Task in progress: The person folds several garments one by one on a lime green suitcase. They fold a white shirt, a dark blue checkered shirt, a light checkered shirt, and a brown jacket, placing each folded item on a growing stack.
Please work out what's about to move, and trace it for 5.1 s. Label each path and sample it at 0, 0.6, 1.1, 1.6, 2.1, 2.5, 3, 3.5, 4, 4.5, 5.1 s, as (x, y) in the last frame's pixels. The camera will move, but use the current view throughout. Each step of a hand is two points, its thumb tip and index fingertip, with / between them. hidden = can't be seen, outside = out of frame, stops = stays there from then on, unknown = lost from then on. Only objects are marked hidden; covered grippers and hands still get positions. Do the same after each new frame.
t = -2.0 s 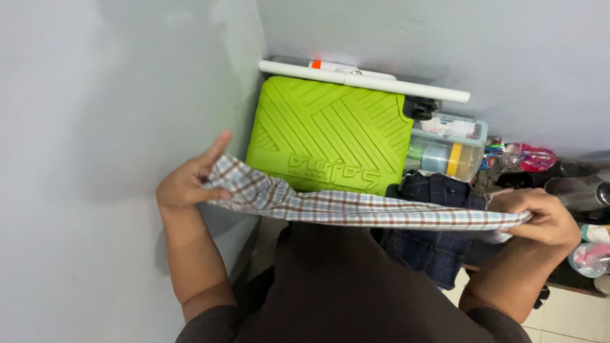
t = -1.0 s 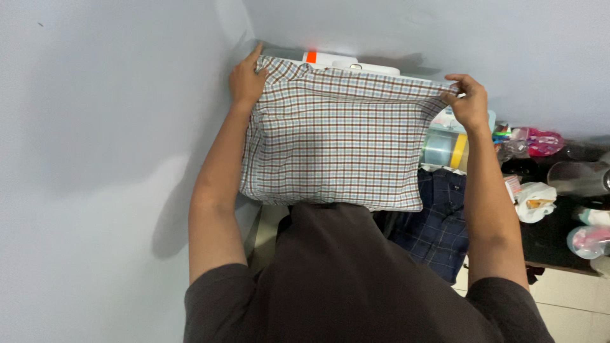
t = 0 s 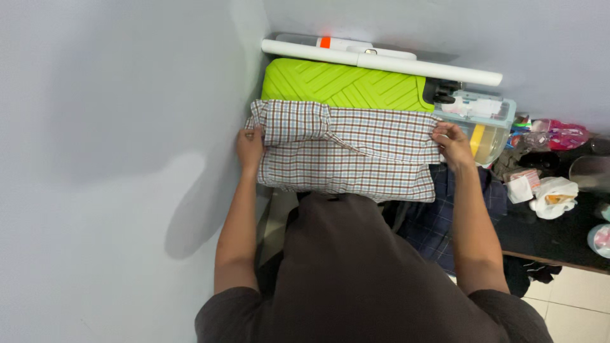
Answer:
light checkered shirt: (345, 152) (347, 146) (347, 140) (345, 143) (339, 143) (341, 134) (346, 139) (346, 142) (343, 122) stops
left hand: (257, 126)/(254, 133) (258, 96)/(263, 99) (266, 93)/(263, 86) (268, 106)/(250, 89) (264, 113)/(260, 99) (272, 181)/(260, 169) (284, 188)/(283, 178) (267, 184)/(267, 176) (275, 117)/(278, 113) (277, 128)/(272, 125) (261, 124)/(239, 116)
right hand: (434, 134)/(438, 125) (439, 112)/(438, 120) (439, 110)/(444, 109) (320, 108)/(324, 94) (325, 116)/(325, 101) (423, 165)/(430, 160) (424, 195)/(421, 192) (432, 195)/(433, 187) (438, 145)/(432, 141) (318, 145)/(316, 138) (298, 119)/(306, 95)

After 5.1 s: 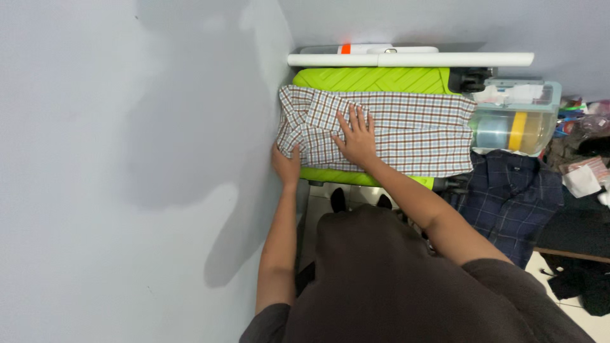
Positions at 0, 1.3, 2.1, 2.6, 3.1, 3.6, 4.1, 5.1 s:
light checkered shirt: (377, 131) (487, 137) (476, 139) (465, 143) (465, 139) (586, 189) outside (558, 178)
left hand: (297, 146)/(275, 140) (482, 169)/(482, 149) (445, 128)/(440, 102) (426, 108)/(420, 96) (432, 111)/(422, 107) (520, 170)/(538, 143) (523, 188)/(531, 174) (458, 212)/(456, 206)
right hand: (334, 138)/(339, 113) (475, 146)/(461, 134) (505, 191)/(496, 183) (441, 185)/(426, 186) (437, 168)/(429, 168) (560, 227)/(554, 200) outside (520, 215)/(531, 216)

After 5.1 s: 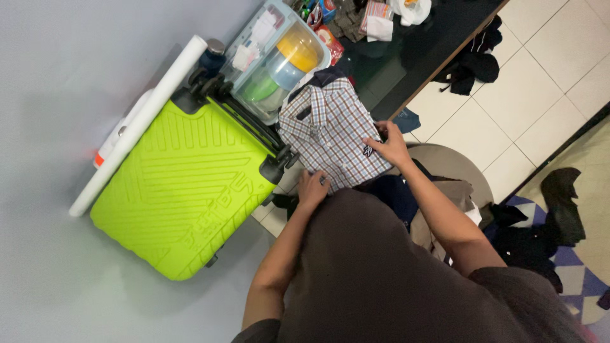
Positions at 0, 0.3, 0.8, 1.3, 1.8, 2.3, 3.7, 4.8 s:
light checkered shirt: (334, 133) (332, 133) (333, 131) (336, 135) (343, 139) (339, 94) stops
left hand: (329, 181)/(324, 176) (344, 174)/(335, 153) (349, 168)/(345, 142) (354, 171)/(348, 145) (370, 196)/(376, 168) (374, 211)/(386, 196) (363, 207)/(369, 199) (368, 209)/(372, 201)
right hand: (365, 143)/(377, 126) (353, 144)/(370, 126) (350, 142)/(368, 127) (376, 145)/(388, 133) (406, 216)/(412, 219) (379, 261)/(378, 262) (469, 305)/(454, 291) (461, 298)/(460, 288)

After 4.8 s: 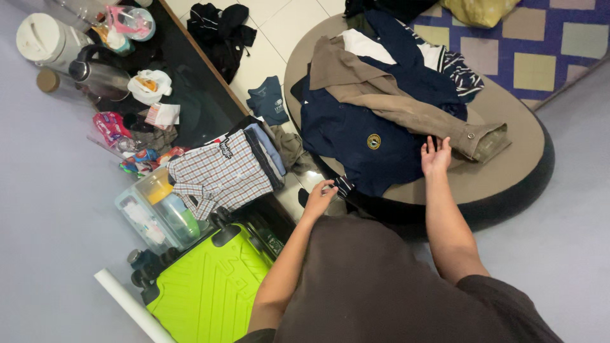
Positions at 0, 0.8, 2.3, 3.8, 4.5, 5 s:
brown garment: (400, 108) (423, 93) (306, 164) (326, 164) (326, 147) (330, 122)
left hand: (336, 188)/(333, 182) (328, 165)/(334, 165) (270, 183)/(259, 157) (355, 190)/(346, 163) (290, 173)/(287, 175) (330, 179)/(331, 181)
right hand: (453, 131)/(445, 129) (460, 112)/(449, 108) (358, 160)/(322, 146) (355, 144)/(349, 139) (400, 116)/(393, 106) (388, 100)/(383, 94)

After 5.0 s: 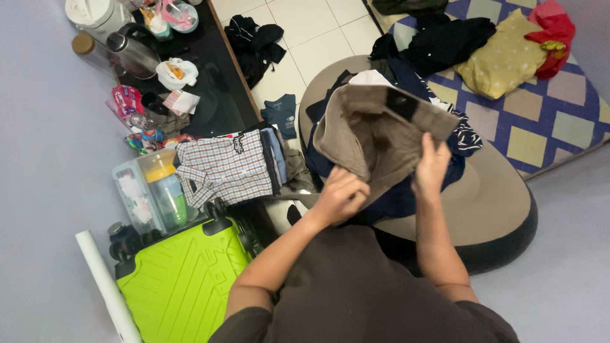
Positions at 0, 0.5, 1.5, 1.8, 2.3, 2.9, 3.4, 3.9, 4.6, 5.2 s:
brown garment: (376, 138) (360, 146) (420, 113) (422, 105) (384, 114) (356, 135) (350, 133) (372, 109) (369, 123) (384, 113)
left hand: (361, 191)/(363, 192) (391, 193)/(395, 191) (355, 111)/(356, 92) (365, 107)/(369, 92) (354, 104)/(353, 91) (346, 124)/(346, 122) (318, 105)/(319, 100) (329, 90)/(328, 76) (307, 126)/(321, 123) (359, 176)/(345, 162)
right hand: (428, 134)/(424, 127) (391, 167)/(388, 146) (518, 71)/(504, 50) (527, 47)/(517, 29) (418, 106)/(429, 85) (355, 154)/(344, 153) (370, 160)/(364, 141) (399, 140)/(396, 118) (401, 120)/(397, 97) (405, 113)/(413, 92)

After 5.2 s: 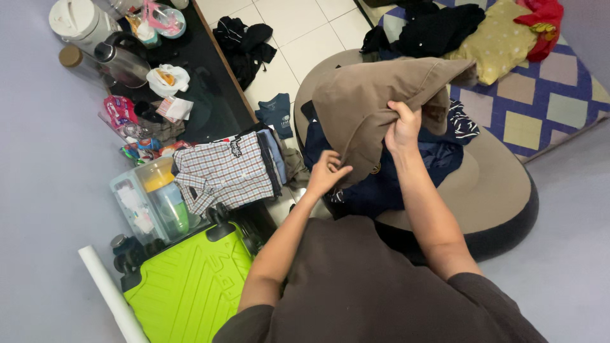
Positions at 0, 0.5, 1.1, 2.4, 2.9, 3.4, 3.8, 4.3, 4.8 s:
brown garment: (372, 105) (374, 106) (374, 109) (368, 134) (370, 131) (369, 131) (364, 134) (365, 135) (366, 144)
left hand: (351, 169)/(336, 156) (376, 194)/(369, 191) (327, 125)/(323, 112) (334, 123)/(336, 110) (338, 127)/(332, 101) (337, 116)/(321, 102) (335, 114)/(316, 101) (329, 119)/(316, 107) (330, 137)/(306, 94)
right hand: (392, 103)/(400, 83) (394, 93)/(396, 73) (430, 103)/(413, 75) (417, 118)/(440, 84) (429, 108)/(435, 88) (422, 115)/(429, 91) (420, 123)/(432, 110) (415, 137)/(402, 125) (411, 133)/(415, 119)

